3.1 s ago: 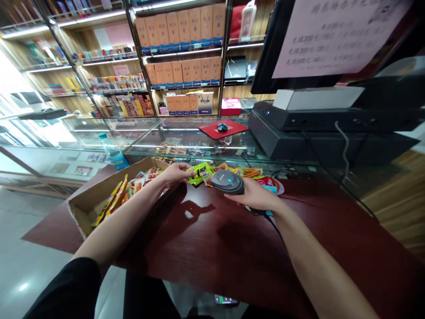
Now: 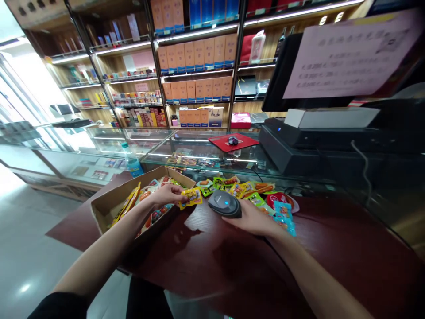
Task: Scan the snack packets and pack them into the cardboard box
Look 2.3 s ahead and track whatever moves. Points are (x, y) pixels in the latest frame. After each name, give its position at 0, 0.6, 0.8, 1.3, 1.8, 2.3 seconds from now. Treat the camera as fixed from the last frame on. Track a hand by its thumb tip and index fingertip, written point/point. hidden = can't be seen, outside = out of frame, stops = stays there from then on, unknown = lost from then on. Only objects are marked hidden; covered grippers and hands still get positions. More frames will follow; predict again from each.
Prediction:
gray handheld barcode scanner: (224, 204) (222, 205) (222, 204) (225, 202) (253, 187) (272, 189)
yellow snack packet: (191, 197) (192, 199) (192, 199) (168, 186) hidden hidden
left hand: (188, 200)/(187, 199) (189, 201)/(186, 202) (190, 202)/(187, 203) (166, 189)/(165, 186) (186, 186)/(184, 185) (236, 192)/(236, 186)
right hand: (223, 218)/(219, 207) (220, 219)/(215, 206) (219, 220)/(214, 206) (222, 215)/(219, 202) (248, 202)/(245, 191) (271, 203)/(265, 191)

